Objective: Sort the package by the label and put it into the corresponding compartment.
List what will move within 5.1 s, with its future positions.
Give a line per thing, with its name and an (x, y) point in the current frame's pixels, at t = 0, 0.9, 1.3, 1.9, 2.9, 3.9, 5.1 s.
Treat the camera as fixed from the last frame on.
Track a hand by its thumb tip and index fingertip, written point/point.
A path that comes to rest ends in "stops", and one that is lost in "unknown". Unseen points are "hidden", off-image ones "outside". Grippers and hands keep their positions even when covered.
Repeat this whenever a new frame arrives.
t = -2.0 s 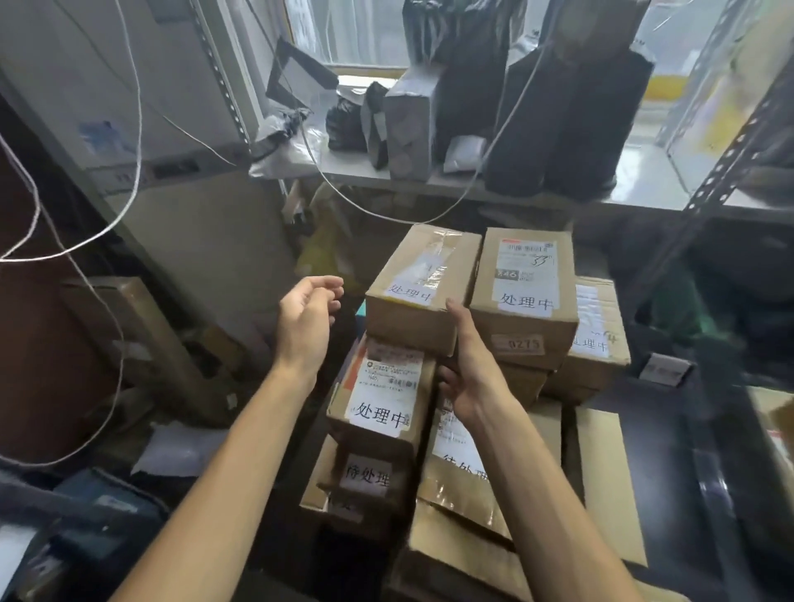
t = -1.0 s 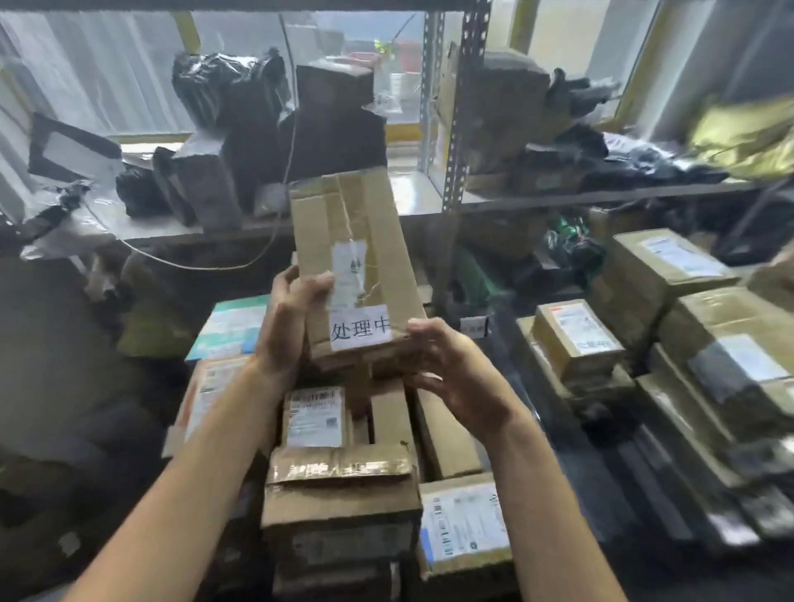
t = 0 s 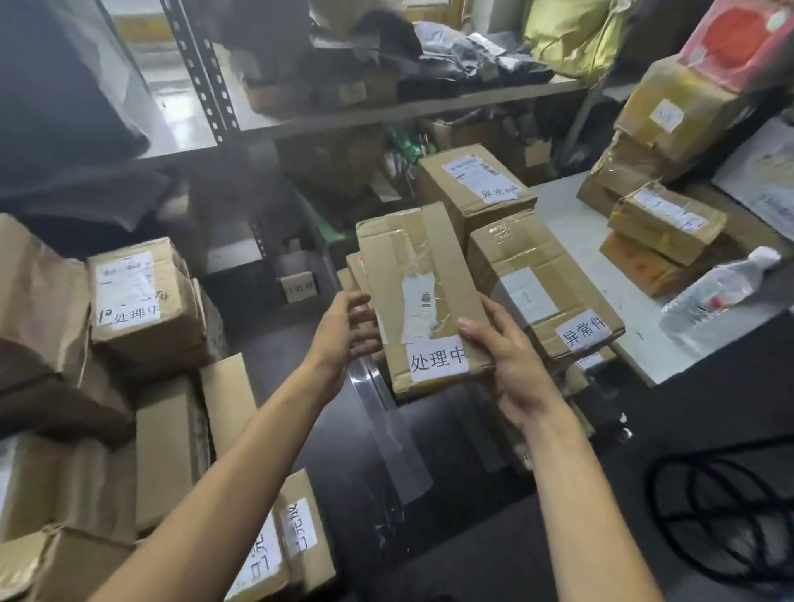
taped cardboard box with torn label (处理中): (419, 298) (448, 400) (460, 400) (443, 411) (436, 425) (452, 468) (452, 468)
left hand: (358, 294)/(379, 302) (400, 396)/(408, 397) (409, 383)/(413, 382) (390, 392)/(397, 390) (392, 410)/(388, 401) outside outside
right hand: (453, 324)/(464, 293) (479, 417)/(472, 393) (485, 415)/(480, 393) (465, 422)/(468, 399) (453, 420)/(447, 403) outside outside/(0, 261)

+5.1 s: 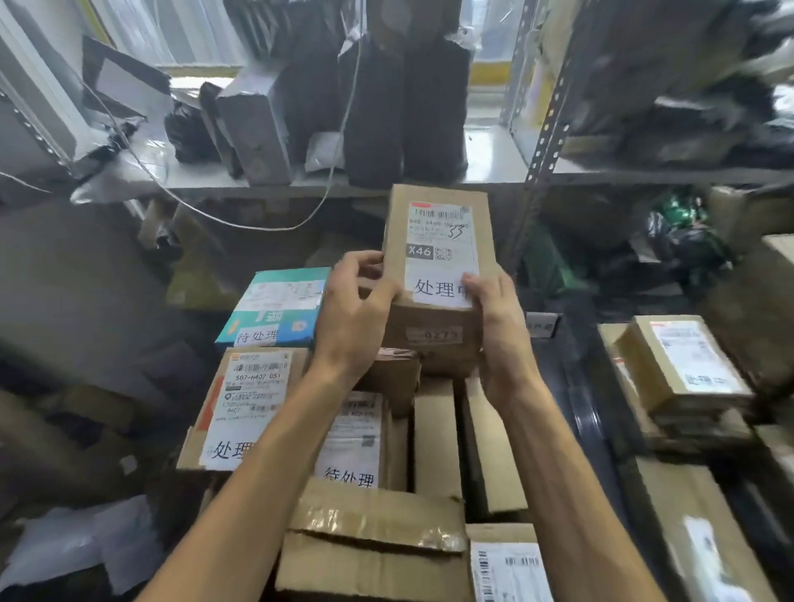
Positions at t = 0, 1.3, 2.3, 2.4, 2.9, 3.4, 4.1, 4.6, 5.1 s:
cardboard box marked X46 (处理中): (438, 267) outside (734, 506) stops
left hand: (400, 275)/(391, 257) (730, 480)/(723, 487) (720, 496)/(697, 488) (725, 500)/(698, 483) (793, 492)/outside (558, 430)/(588, 414) (449, 277)/(455, 269) (496, 312)/(488, 290) (518, 292)/(505, 278)
right hand: (463, 277)/(462, 265) outside (782, 533)/(764, 501) (789, 531)/(774, 498) outside (659, 406)/(637, 388) (463, 308)/(466, 314) (478, 329)/(469, 323) (485, 322)/(476, 324)

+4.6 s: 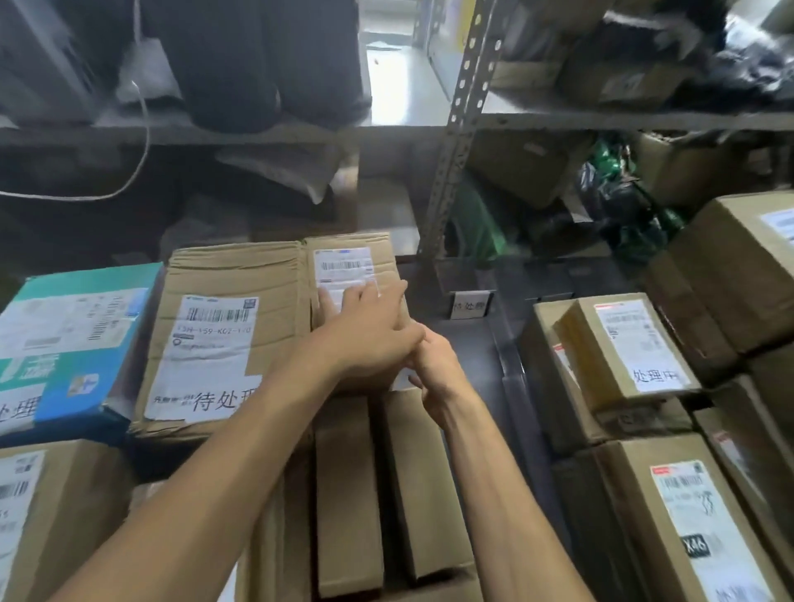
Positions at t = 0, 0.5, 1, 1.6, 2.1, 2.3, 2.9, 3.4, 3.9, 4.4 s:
small worn cardboard box with handwritten numbers (处理中): (356, 292) (366, 293) (379, 302) (461, 292) (659, 296) (666, 310) (649, 313) (667, 310) stops
left hand: (414, 318)/(404, 283) (442, 291)/(426, 264) (375, 257)/(361, 242) (457, 256)/(449, 227) (665, 280)/(646, 287) (696, 283)/(643, 294) (671, 280)/(611, 302) (653, 291)/(668, 298) (664, 307)/(617, 288) (762, 597)/(775, 527)
right hand: (393, 339)/(380, 333) (402, 330)/(392, 326) (393, 317)/(396, 305) (474, 315)/(475, 297) (705, 312)/(723, 295) (717, 313)/(719, 303) (697, 309)/(687, 311) (725, 311)/(695, 299) outside/(778, 289) outside/(788, 439)

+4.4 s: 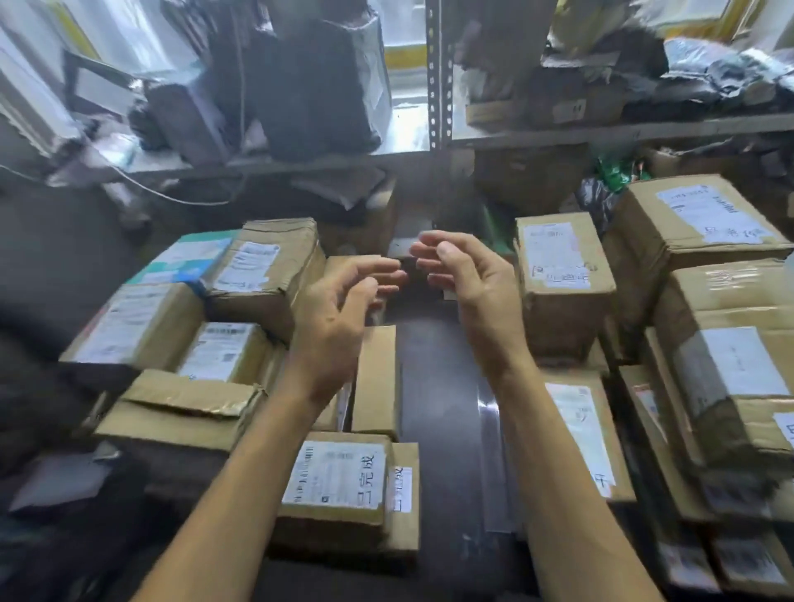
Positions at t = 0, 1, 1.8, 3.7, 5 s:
crumpled cardboard box (待处理): (264, 271) (281, 272) (313, 270) (451, 308) (430, 298)
long flat cardboard box (处理中): (376, 380) (376, 380) (376, 380) (376, 380) (374, 361)
left hand: (369, 277)/(401, 268) (237, 241)/(242, 243) (281, 228)/(286, 232) (432, 331)/(416, 330) (349, 309)/(342, 316)
right hand: (444, 246)/(422, 238) (270, 259)/(299, 269) (317, 291)/(337, 275) (449, 306)/(472, 324) (350, 373)/(395, 332)

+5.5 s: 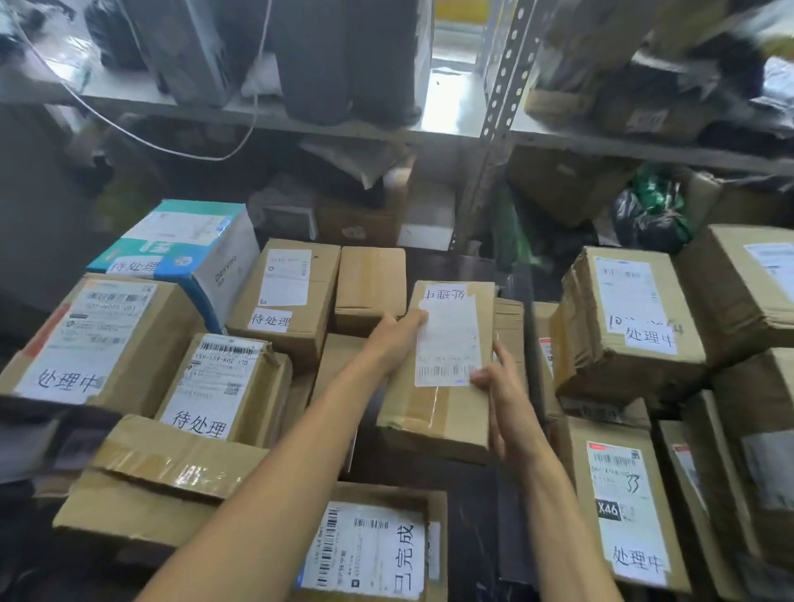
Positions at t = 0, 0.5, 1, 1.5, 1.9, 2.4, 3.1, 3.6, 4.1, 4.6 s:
long flat cardboard box (处理中): (440, 366) (468, 361) (455, 334) (464, 493) (533, 555) (664, 579) (673, 478) (645, 480) (673, 479) (673, 479)
cardboard box with blue-cornered label (已完成): (372, 546) (372, 546) (372, 546) (372, 546) (372, 546) (372, 546) (372, 546) (372, 546) (372, 546) (345, 556)
left hand: (425, 311)/(417, 325) (439, 286)/(477, 311) (389, 297)/(420, 305) (426, 409)/(421, 418) (481, 535)/(468, 503) outside/(606, 593) (690, 508)/(628, 480) (628, 504)/(617, 482) outside/(508, 591) (280, 538)/(319, 524)
right hand: (461, 375)/(477, 336) (488, 391)/(498, 333) (510, 398)/(522, 363) (596, 587)/(593, 443) (718, 588)/(680, 465) outside/(715, 566) (715, 509)/(700, 479) (692, 513)/(689, 480) (609, 566)/(602, 527) (349, 598)/(360, 469)

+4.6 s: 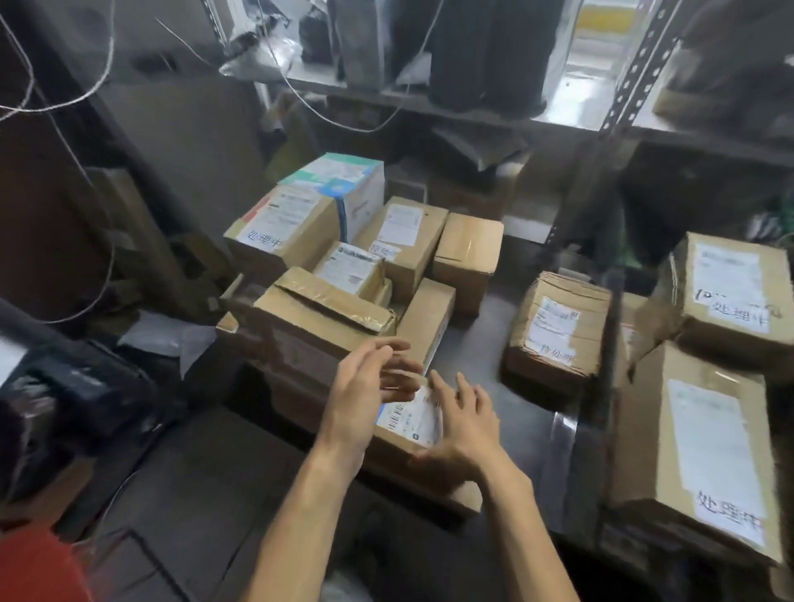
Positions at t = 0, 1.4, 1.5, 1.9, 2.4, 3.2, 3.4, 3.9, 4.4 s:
cardboard box with blue-cornered label (已完成): (409, 422) (738, 500) (762, 511) outside outside outside outside outside outside
left hand: (382, 351)/(410, 348) (688, 450)/(674, 420) (700, 440)/(698, 431) (725, 460)/(729, 436) outside outside outside outside outside
right hand: (407, 450)/(434, 367) outside/(785, 396) outside outside outside outside outside outside outside

